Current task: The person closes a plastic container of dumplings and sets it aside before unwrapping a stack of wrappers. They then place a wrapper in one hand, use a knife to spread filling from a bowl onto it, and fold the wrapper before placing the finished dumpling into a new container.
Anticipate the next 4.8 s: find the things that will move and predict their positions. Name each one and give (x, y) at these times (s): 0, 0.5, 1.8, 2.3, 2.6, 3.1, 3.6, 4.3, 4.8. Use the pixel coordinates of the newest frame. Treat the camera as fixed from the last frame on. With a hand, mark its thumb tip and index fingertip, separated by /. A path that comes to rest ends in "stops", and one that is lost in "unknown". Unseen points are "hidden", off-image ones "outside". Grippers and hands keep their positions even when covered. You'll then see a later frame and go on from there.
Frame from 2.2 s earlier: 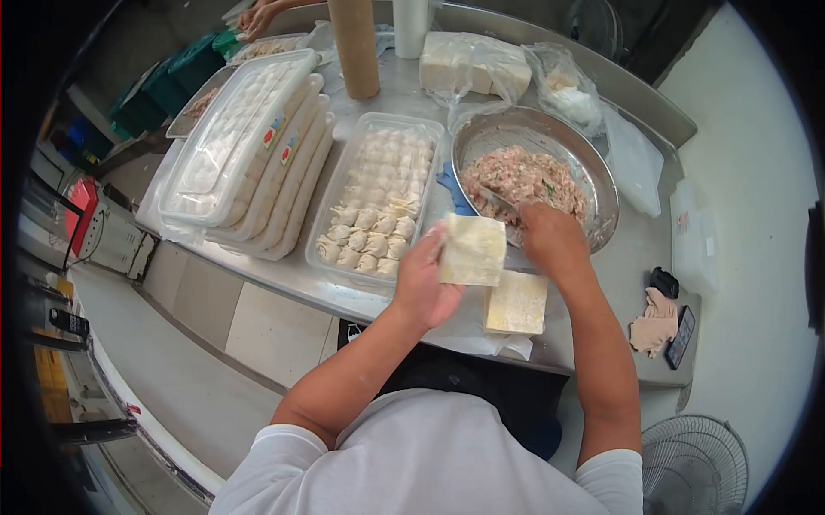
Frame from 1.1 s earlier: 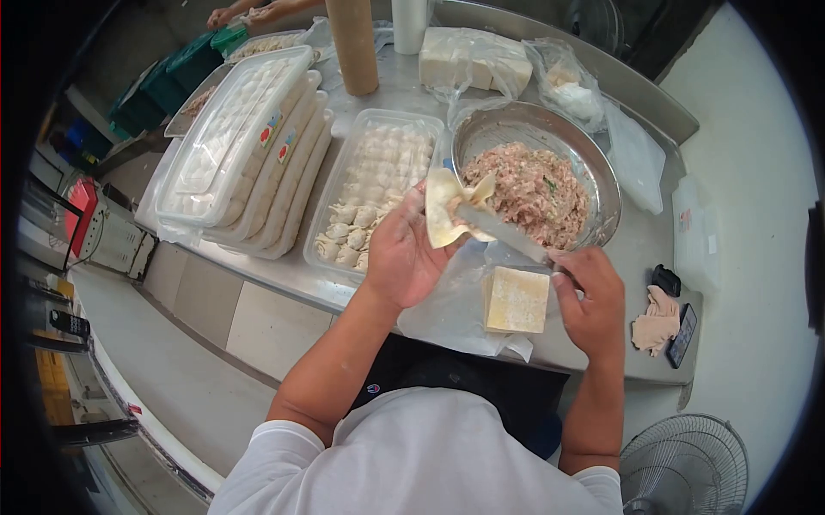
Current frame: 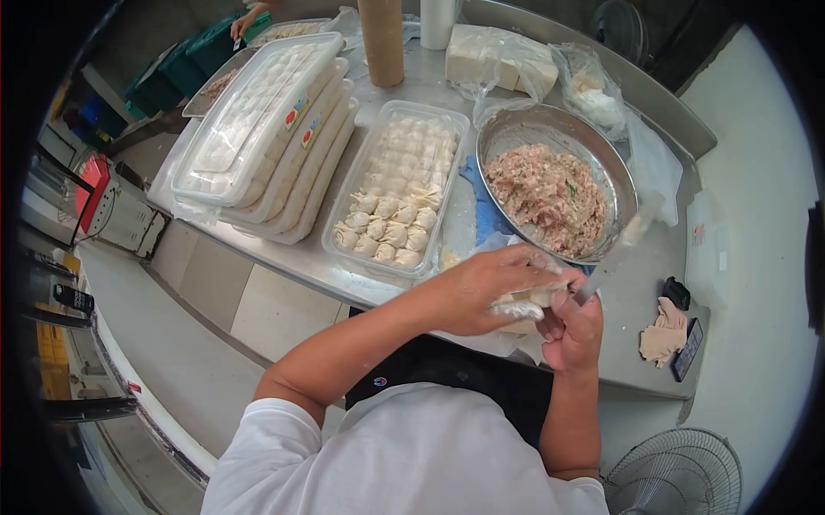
metal knife: (616, 254) (578, 241) (558, 221) (558, 227) (545, 233) (533, 238) (534, 243) (585, 223) (571, 218)
square dumpling wrapper: (541, 286) (412, 185) hidden hidden hidden hidden hidden hidden hidden
square dumpling wrapper: (534, 301) (534, 301) (457, 228) (457, 204) (456, 216) (491, 203) (479, 203) (476, 201) (488, 201)
left hand: (529, 304)/(558, 278) (408, 193)/(417, 179) (430, 203)/(452, 189) (441, 186)/(445, 171) (437, 195)/(450, 187) (471, 181)/(497, 176) (464, 184)/(482, 177) (447, 174)/(471, 168) (460, 170)/(486, 166)
right hand: (560, 288)/(554, 273) (550, 300)/(547, 285) (584, 239)/(581, 228) (596, 260)/(585, 245) (580, 252)/(573, 244) (575, 277)/(571, 259) (582, 285)/(575, 264) (617, 253)/(611, 238) (602, 262)/(600, 243)

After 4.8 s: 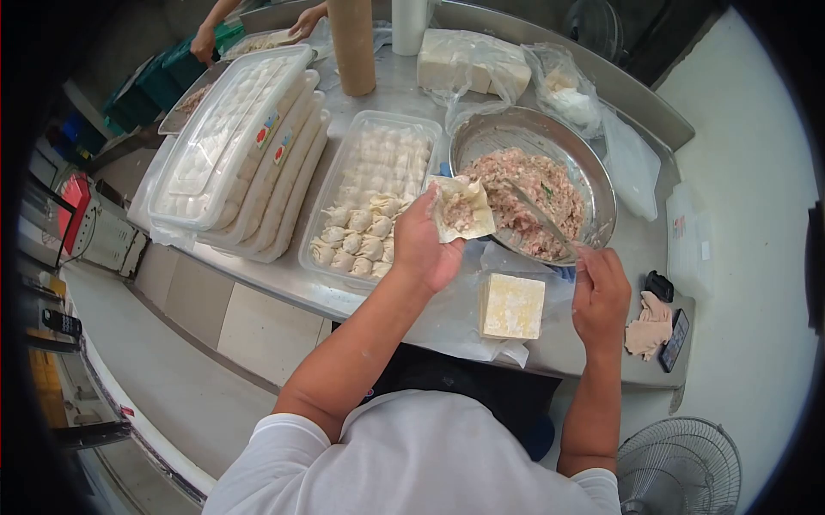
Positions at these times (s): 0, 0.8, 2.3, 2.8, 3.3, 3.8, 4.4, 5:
metal knife: (547, 221) (500, 238) (550, 231) (546, 235) (506, 217) (511, 214) (505, 218) (510, 247)
square dumpling wrapper: (462, 210) (458, 214) (365, 194) (371, 198) hidden hidden hidden hidden
square dumpling wrapper: (513, 308) (513, 308) (513, 308) (513, 308) (513, 308) (532, 311) (536, 316) (469, 231)
left hand: (433, 180)/(459, 174) (432, 185)/(463, 176) (368, 201)/(380, 187) (363, 210)/(377, 194) (518, 334)/(527, 316) (524, 333)/(530, 313) (527, 308)/(534, 294) (431, 199)/(465, 191)
right hand: (580, 264)/(577, 245) (550, 278)/(543, 257) (515, 298)/(515, 282) (570, 269)/(567, 252) (537, 227)/(533, 223) (548, 236)/(547, 231) (535, 227)/(533, 227) (545, 280)/(542, 264)

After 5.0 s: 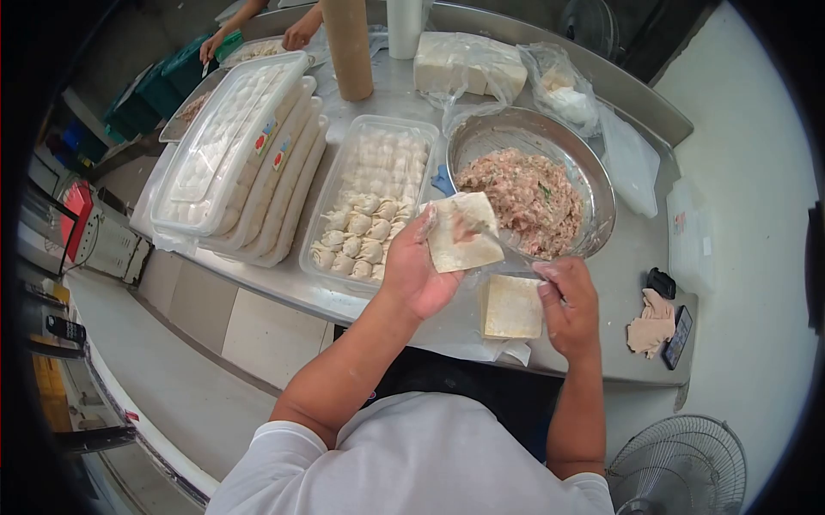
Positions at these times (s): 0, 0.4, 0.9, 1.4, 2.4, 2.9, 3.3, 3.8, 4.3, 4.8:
metal knife: (508, 247) (512, 254) (507, 270) (569, 253) (537, 230) (494, 193) (502, 188) (534, 220) (520, 246) (509, 248)
square dumpling wrapper: (463, 232) (462, 229) (467, 250) (500, 267) (351, 200) hidden hidden hidden hidden hidden
square dumpling wrapper: (514, 308) (514, 308) (514, 308) (514, 308) (514, 308) (514, 308) (514, 308) (525, 310) (465, 228) (468, 227)
left hand: (428, 201)/(461, 193) (438, 198)/(463, 195) (480, 259)/(479, 221) (528, 263)/(539, 261) (331, 203)/(358, 188) (351, 208)/(383, 188) (524, 326)/(533, 308) (526, 323)/(532, 308) (438, 194)/(468, 188) (441, 196)/(464, 193)
right hand: (544, 279)/(540, 263) (552, 293)/(549, 273) (559, 301)/(553, 284) (520, 291)/(514, 275) (534, 292)/(530, 277) (523, 220)/(521, 220) (540, 205)/(537, 203) (568, 236)/(562, 223) (561, 279)/(559, 263) (553, 286)/(546, 269)

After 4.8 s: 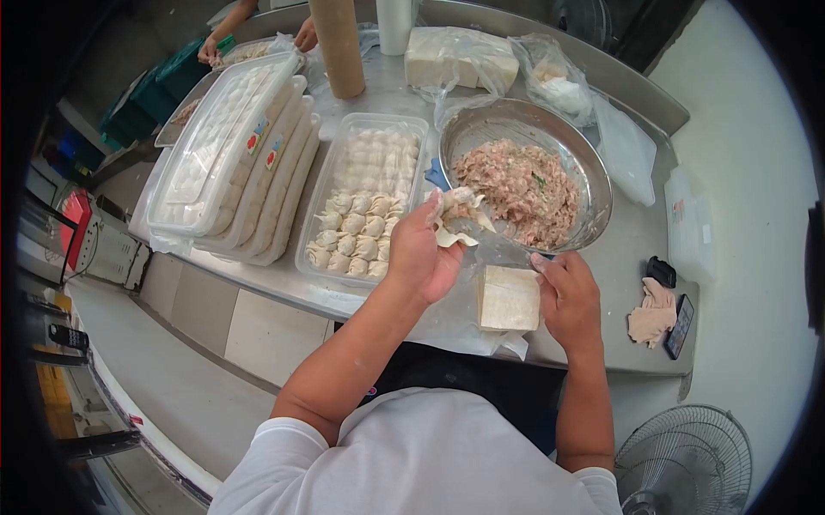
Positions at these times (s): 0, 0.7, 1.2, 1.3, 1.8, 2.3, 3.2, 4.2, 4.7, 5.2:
metal knife: (503, 238) (553, 211) (500, 228) (515, 224) (531, 255) (600, 235) (559, 223) (545, 233) (535, 221) (515, 229)
square dumpling wrapper: (456, 216) (452, 194) (453, 207) (456, 202) (463, 235) (468, 266) (386, 188) hidden hidden hidden
square dumpling wrapper: (509, 299) (509, 299) (509, 299) (509, 299) (509, 299) (509, 299) (509, 299) (484, 249) (456, 210) (471, 197)
left hand: (432, 189)/(456, 184) (415, 165)/(445, 155) (431, 171)/(465, 165) (420, 172)/(469, 161) (488, 234)/(481, 211) (523, 246)/(533, 220) (385, 194)/(404, 178) (451, 226)/(465, 222) (436, 189)/(460, 182) (466, 187)/(473, 172)
right hand: (550, 276)/(541, 259) (590, 232)/(584, 219) (548, 267)/(540, 248) (564, 268)/(559, 247) (590, 291)/(587, 272) (528, 266)/(527, 249) (556, 280)/(553, 266) (576, 245)/(578, 242) (569, 253)/(568, 241) (564, 273)/(556, 257)

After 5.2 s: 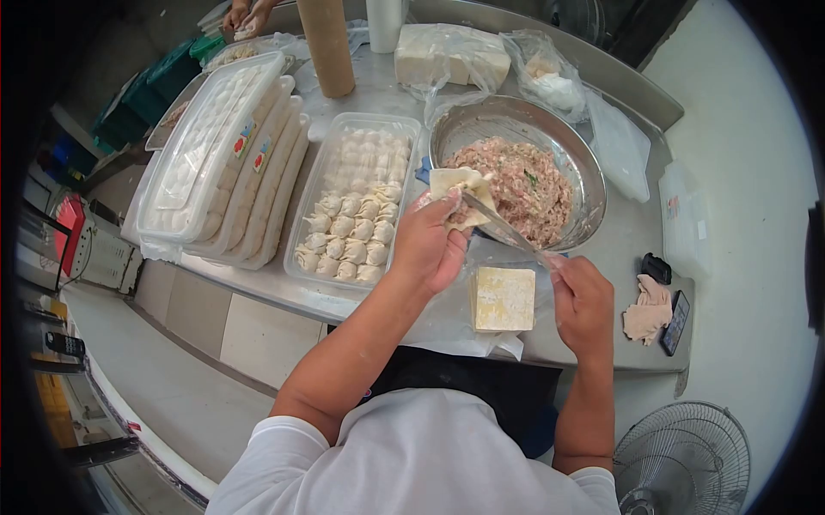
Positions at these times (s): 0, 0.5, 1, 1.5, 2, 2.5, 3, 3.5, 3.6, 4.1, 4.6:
metal knife: (507, 229) (552, 209) (522, 217) (486, 229) (509, 252) (570, 235) (553, 230) (570, 235) (558, 218) (523, 218) (538, 222)
square dumpling wrapper: (462, 197) (440, 191) (448, 199) (453, 193) (467, 221) (486, 227) (475, 262) (368, 187) (364, 190) hidden hidden
square dumpling wrapper: (504, 299) (504, 299) (504, 299) (504, 299) (504, 299) (504, 299) (504, 299) (504, 299) (504, 299) (521, 298) (458, 237)
left hand: (457, 187)/(464, 171) (415, 168)/(441, 163) (420, 174)/(447, 169) (426, 171)/(456, 164) (483, 242)/(478, 196) (516, 222)/(520, 219) (460, 267)/(489, 245) (366, 193)/(379, 170) (362, 199)/(377, 172) (517, 324)/(527, 303) (439, 212)/(452, 206)
right hand: (557, 273)/(549, 257) (590, 230)/(587, 220) (569, 248)/(566, 238) (536, 262)/(532, 251) (556, 283)/(550, 268) (518, 278)/(517, 266) (500, 271)/(500, 255) (548, 273)/(541, 265) (558, 274)/(553, 266) (549, 249)/(544, 246) (569, 242)/(566, 229)

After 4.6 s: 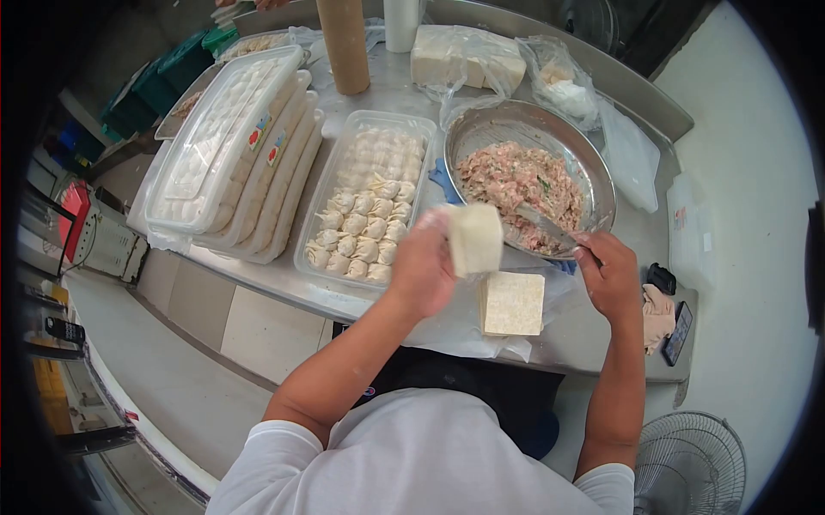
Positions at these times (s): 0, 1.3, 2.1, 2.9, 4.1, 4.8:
metal knife: (550, 228) (531, 239) (534, 246) (515, 267) (557, 232) (531, 216)
square dumpling wrapper: (474, 239) (425, 217) (447, 230) (469, 244) (346, 172) hidden
left hand: (453, 214)/(466, 208) (399, 190)/(418, 182) (423, 205)/(444, 197) (477, 259)/(482, 222) (356, 182)/(368, 162) (507, 318)/(526, 298)
right hand: (580, 249)/(578, 237) (570, 252)/(565, 243) (579, 259)/(575, 252) (564, 299)/(553, 278) (533, 294)/(532, 278) (558, 247)/(548, 234)

